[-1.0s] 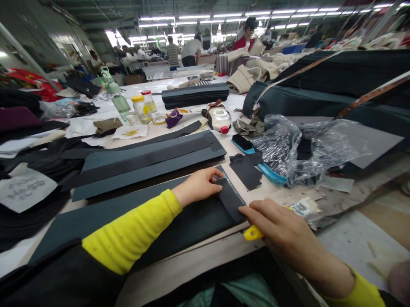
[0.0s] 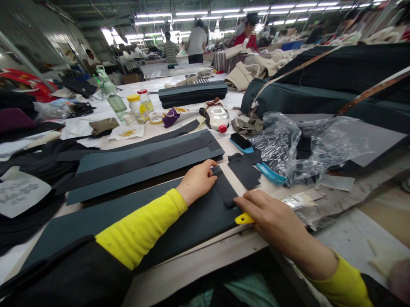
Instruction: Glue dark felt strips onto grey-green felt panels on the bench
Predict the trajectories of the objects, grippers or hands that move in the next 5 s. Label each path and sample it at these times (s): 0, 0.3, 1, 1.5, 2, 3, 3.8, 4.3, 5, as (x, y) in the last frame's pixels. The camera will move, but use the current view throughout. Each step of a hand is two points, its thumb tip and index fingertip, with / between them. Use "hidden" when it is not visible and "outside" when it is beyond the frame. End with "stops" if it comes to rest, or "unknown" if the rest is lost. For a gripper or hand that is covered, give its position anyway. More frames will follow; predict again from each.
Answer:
yellow-handled glue brush: (253, 217) (253, 217) (134, 230) (8, 243) (2, 247) (219, 175) (275, 163) (261, 160) (234, 153)
short dark felt strip: (225, 188) (228, 194) (217, 194) stops
long dark felt strip: (141, 161) (141, 161) (141, 161) (141, 161) (141, 161) (141, 161) (141, 161) (140, 162) (127, 168)
left hand: (215, 178)/(218, 169) (218, 178)/(221, 178) (146, 263)/(153, 239) outside/(67, 291) outside/(69, 294) outside/(71, 289) (78, 269)/(88, 261) (178, 156)/(176, 152) (175, 160)/(173, 161)
right hand: (253, 205)/(236, 202) (238, 208)/(237, 208) unknown

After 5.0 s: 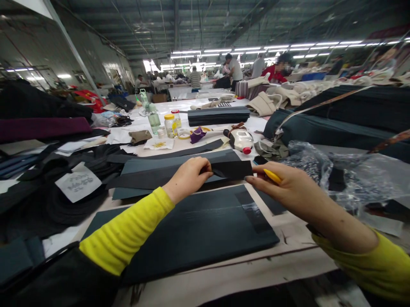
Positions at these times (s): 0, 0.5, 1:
yellow-handled glue brush: (272, 176) (313, 188) (274, 213)
long dark felt strip: (176, 175) (203, 192) (194, 222)
left hand: (211, 174)/(208, 174) (201, 197)/(200, 194) (176, 222)/(180, 213)
right hand: (250, 177)/(251, 176) (280, 188)/(285, 198) (261, 211)/(269, 221)

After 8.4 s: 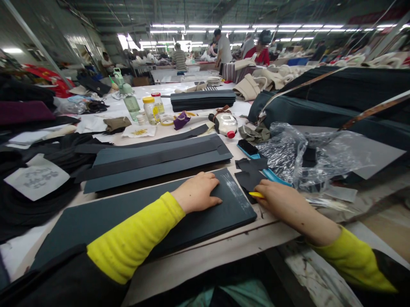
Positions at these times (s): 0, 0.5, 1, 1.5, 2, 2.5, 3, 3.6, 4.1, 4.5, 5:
yellow-handled glue brush: (259, 195) (281, 188) (287, 217) (292, 190) (292, 196) (326, 203) (357, 256) (352, 277) (348, 270) (335, 260) (327, 257)
short dark felt strip: (252, 175) (253, 174) (245, 184) (256, 189) (260, 201) (277, 230) (283, 261) (289, 301) (286, 293) (277, 280) (271, 277)
left hand: (222, 202)/(220, 187) (234, 184)/(230, 182) (239, 178)/(235, 182) (257, 189)/(252, 188) (267, 195)/(259, 195) (275, 217)/(274, 222) (281, 243)/(271, 244) (280, 281)/(268, 277) (276, 275)/(265, 275) (270, 264)/(262, 264) (268, 265)/(259, 264)
right hand: (259, 196)/(259, 198) (270, 186)/(267, 186) (269, 210)/(258, 186) (263, 194)/(263, 199) (267, 198)/(266, 204) (290, 198)/(288, 212) (311, 249)/(295, 248) (305, 282)/(290, 276) (303, 265)/(293, 271) (293, 258)/(290, 267) (286, 259)/(279, 261)

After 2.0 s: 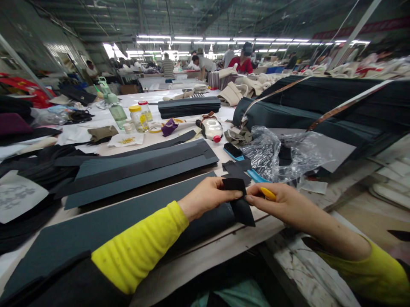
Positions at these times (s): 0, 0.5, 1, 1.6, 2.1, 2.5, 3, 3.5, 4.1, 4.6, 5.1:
yellow-handled glue brush: (268, 194) (293, 198) (320, 242) (318, 262) (314, 256) (304, 249) (298, 247) (297, 258) (301, 268) (289, 260) (301, 190)
short dark felt strip: (239, 201) (252, 226) (258, 255) (266, 292) (263, 285) (256, 274) (251, 272) (243, 296) (245, 305) (248, 301) (260, 217)
left hand: (247, 195)/(241, 196) (254, 215)/(253, 220) (259, 239)/(253, 241) (261, 275)/(252, 274) (258, 270)/(249, 272) (252, 261)/(247, 262) (251, 261)/(244, 262) (254, 260)/(242, 261) (254, 263)/(242, 261) (254, 270)/(249, 263) (240, 253)/(246, 258)
right hand: (247, 198)/(249, 203) (264, 196)/(266, 209) (283, 241)/(274, 242) (279, 273)/(271, 270) (278, 257)/(274, 264) (270, 251)/(271, 261) (264, 253)/(261, 257) (263, 265)/(264, 269) (268, 281)/(261, 272) (260, 275)/(256, 268) (267, 194)/(270, 198)

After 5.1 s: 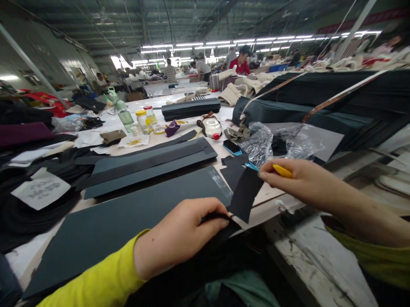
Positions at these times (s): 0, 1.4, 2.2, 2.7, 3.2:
yellow-handled glue brush: (283, 171) (262, 197) (267, 198) (198, 196) (102, 192)
short dark felt strip: (245, 194) (219, 183) (219, 182) (217, 188) hidden
short dark felt strip: (222, 229) (234, 181) (234, 181) (234, 181) hidden
left hand: (227, 221)/(232, 225) (212, 174)/(215, 167) (212, 174)/(214, 165) (219, 205)/(215, 184) (70, 280)/(75, 264)
right hand: (254, 176)/(258, 182) (243, 197)/(228, 192) (240, 197)/(229, 193) unknown

